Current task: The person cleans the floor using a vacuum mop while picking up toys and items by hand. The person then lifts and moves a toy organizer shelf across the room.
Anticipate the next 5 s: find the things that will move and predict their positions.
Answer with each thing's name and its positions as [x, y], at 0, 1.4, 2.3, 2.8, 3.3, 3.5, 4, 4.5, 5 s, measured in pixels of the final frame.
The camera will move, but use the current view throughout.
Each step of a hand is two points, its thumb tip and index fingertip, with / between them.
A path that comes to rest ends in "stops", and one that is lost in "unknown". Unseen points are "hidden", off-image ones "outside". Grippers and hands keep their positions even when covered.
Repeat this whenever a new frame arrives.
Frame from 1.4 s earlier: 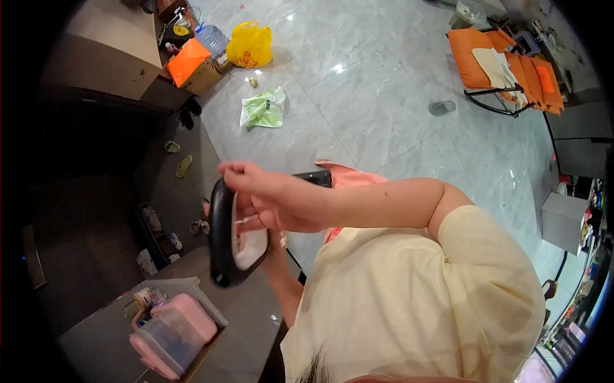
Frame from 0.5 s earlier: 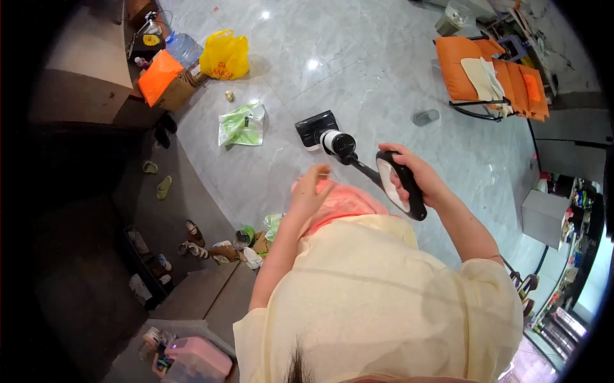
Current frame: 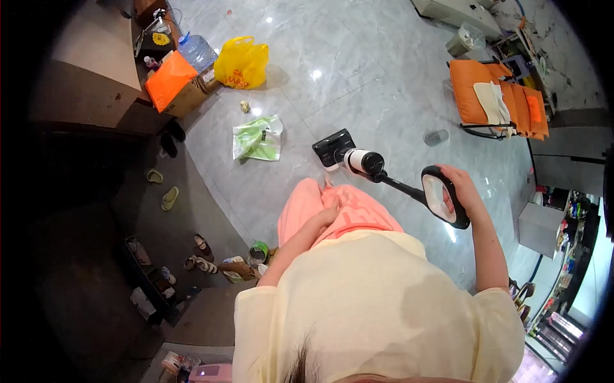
black and white vacuum mop: [365, 162] [390, 182] [367, 182] [366, 174] [349, 134] [332, 98] [280, 37] [289, 54] [294, 60]
left hand: [348, 209]/[345, 202] [379, 208]/[379, 204] [230, 202]/[227, 204] [226, 182]/[225, 184] [229, 170]/[227, 172] [222, 157]/[220, 159] [246, 117]/[245, 118] [255, 103]/[247, 102] [260, 109]/[252, 112]
right hand: [445, 169]/[435, 175] [439, 259]/[443, 262] [417, 274]/[424, 272] [418, 271]/[423, 269] [400, 225]/[402, 226] [382, 170]/[385, 173] [304, 80]/[303, 83] [305, 96]/[304, 94] [303, 95]/[302, 93]

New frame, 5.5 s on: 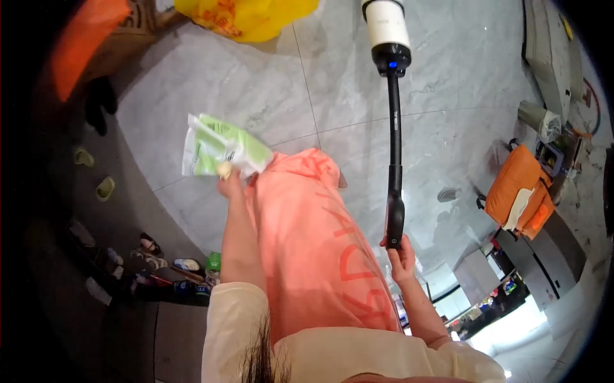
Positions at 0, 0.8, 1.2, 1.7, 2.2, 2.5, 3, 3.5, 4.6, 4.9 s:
black and white vacuum mop: [389, 43] hidden hidden hidden hidden hidden hidden [595, 123] [538, 59] hidden
green and white plastic bag: [224, 148] [72, 324] hidden hidden [180, 85] stops
small cream and green toy turtle: [225, 171] hidden hidden hidden hidden hidden hidden [602, 180] [547, 125] hidden
right hand: [390, 250]/[389, 238] outside unknown

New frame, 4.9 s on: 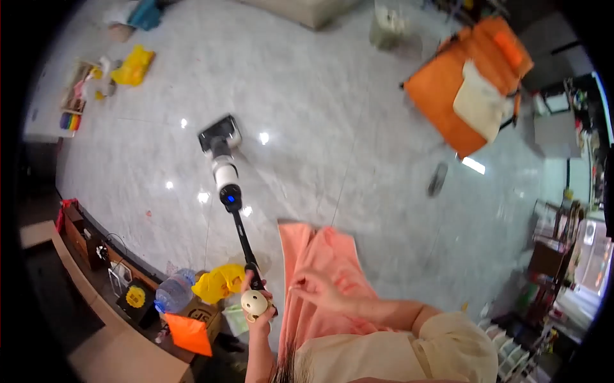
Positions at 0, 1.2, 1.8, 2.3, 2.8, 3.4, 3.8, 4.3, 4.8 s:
black and white vacuum mop: [228, 186] [197, 364] [249, 327] [320, 371] outside [352, 379] [353, 381] outside outside
small cream and green toy turtle: [255, 304] outside outside outside outside outside outside outside outside
left hand: [274, 307]/[249, 277] outside outside outside outside outside outside outside outside
right hand: [294, 289]/[295, 283] [251, 367]/[249, 373] [325, 354]/[318, 356] outside outside outside outside outside outside

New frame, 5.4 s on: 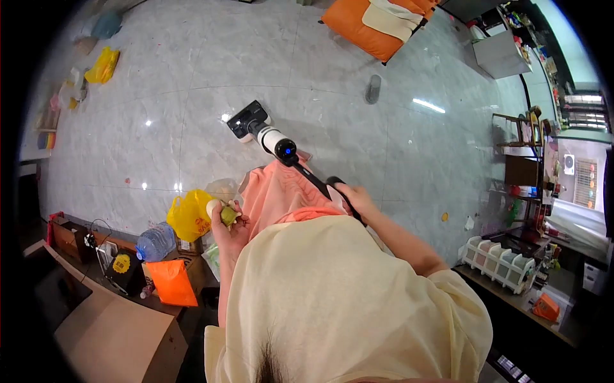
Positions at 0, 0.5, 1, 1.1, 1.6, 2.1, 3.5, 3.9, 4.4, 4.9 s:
black and white vacuum mop: [279, 146] [273, 118] [344, 173] [349, 171] [343, 103] [355, 129] [261, 15] outside outside outside
small cream and green toy turtle: [224, 214] [218, 228] [232, 210] [236, 203] [255, 177] [245, 178] [169, 58] outside outside outside
left hand: [219, 202]/[228, 202] [215, 216]/[223, 212] [229, 200]/[237, 199] [234, 191]/[243, 191] [256, 165]/[266, 168] [246, 165]/[253, 166] [165, 53]/[179, 49] outside outside outside
right hand: [341, 188]/[343, 202] [322, 168]/[324, 161] [385, 247]/[389, 244] [392, 239]/[395, 241] [352, 171]/[355, 170] [379, 205]/[382, 205] [291, 47]/[296, 46] outside outside outside

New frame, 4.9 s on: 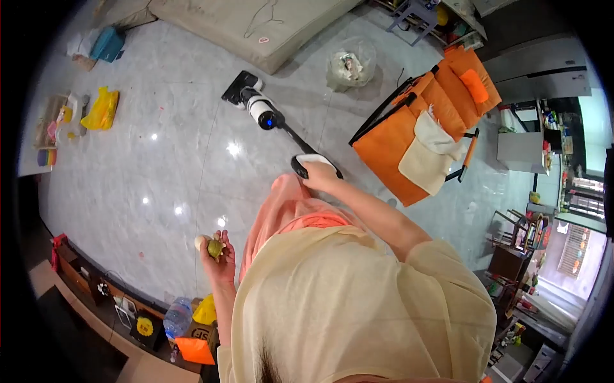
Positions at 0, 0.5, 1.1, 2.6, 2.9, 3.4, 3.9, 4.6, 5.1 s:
black and white vacuum mop: [266, 115] [302, 80] [320, 42] [149, 35] [127, 37] [118, 43] [100, 53] [114, 56] [163, 55]
small cream and green toy turtle: [211, 247] [292, 71] [325, 26] [150, 146] [130, 128] [161, 159] [104, 133] hidden hidden
left hand: [205, 239]/[218, 232] [296, 65]/[303, 68] [328, 24]/[327, 26] [140, 151]/[145, 145] [121, 132]/[126, 129] [144, 176]/[157, 166] [98, 133]/[101, 135] [115, 107]/[117, 107] [129, 101]/[131, 104]
right hand: [303, 178]/[306, 170] [341, 127]/[337, 129] [365, 78]/[364, 78] [177, 35]/[184, 32] [147, 37]/[153, 35] [141, 26]/[146, 23] [116, 40]/[121, 37] [132, 30]/[136, 27] [153, 27]/[156, 25]

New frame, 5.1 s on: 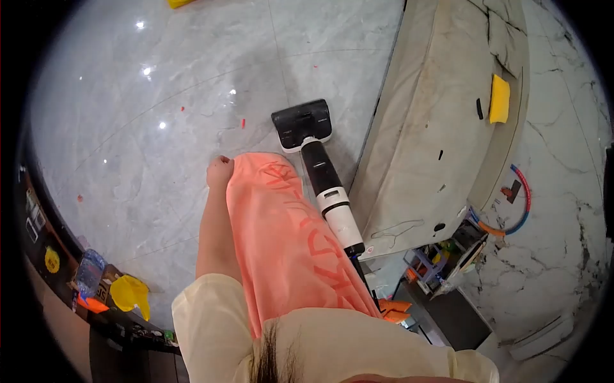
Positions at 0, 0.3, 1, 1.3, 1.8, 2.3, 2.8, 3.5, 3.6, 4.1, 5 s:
black and white vacuum mop: [343, 225] [339, 203] [336, 70] [355, 146] [350, 196] [317, 76] [450, 310] [557, 255] [565, 147] hidden hidden
small cream and green toy turtle: hidden hidden [223, 142] [183, 138] [178, 125] hidden hidden hidden hidden hidden hidden
small red stick piece: [243, 123] [243, 123] [235, 127] [186, 117] [187, 108] [192, 233] [190, 342] [128, 295] [119, 293] [62, 192] hidden
tiny red piece: [182, 108] [182, 108] [182, 108] [182, 108] [186, 106] hidden hidden [124, 296] [115, 293] [58, 194] hidden
left hand: [231, 162]/[228, 162] [239, 135]/[236, 135] [236, 128]/[233, 126] [189, 116]/[186, 115] [189, 108]/[187, 108] [195, 232]/[193, 233] [201, 351]/[196, 351] [133, 314]/[127, 313] [123, 312]/[116, 310] [107, 319]/[106, 317] unknown
right hand: [383, 325]/[385, 322] [367, 302]/[370, 299] [348, 199]/[354, 199] [361, 258]/[362, 258] [353, 267]/[355, 268] [362, 235]/[360, 232] [438, 356]/[422, 353] [498, 318]/[488, 325] [507, 268]/[497, 270] [545, 50]/[540, 35] unknown

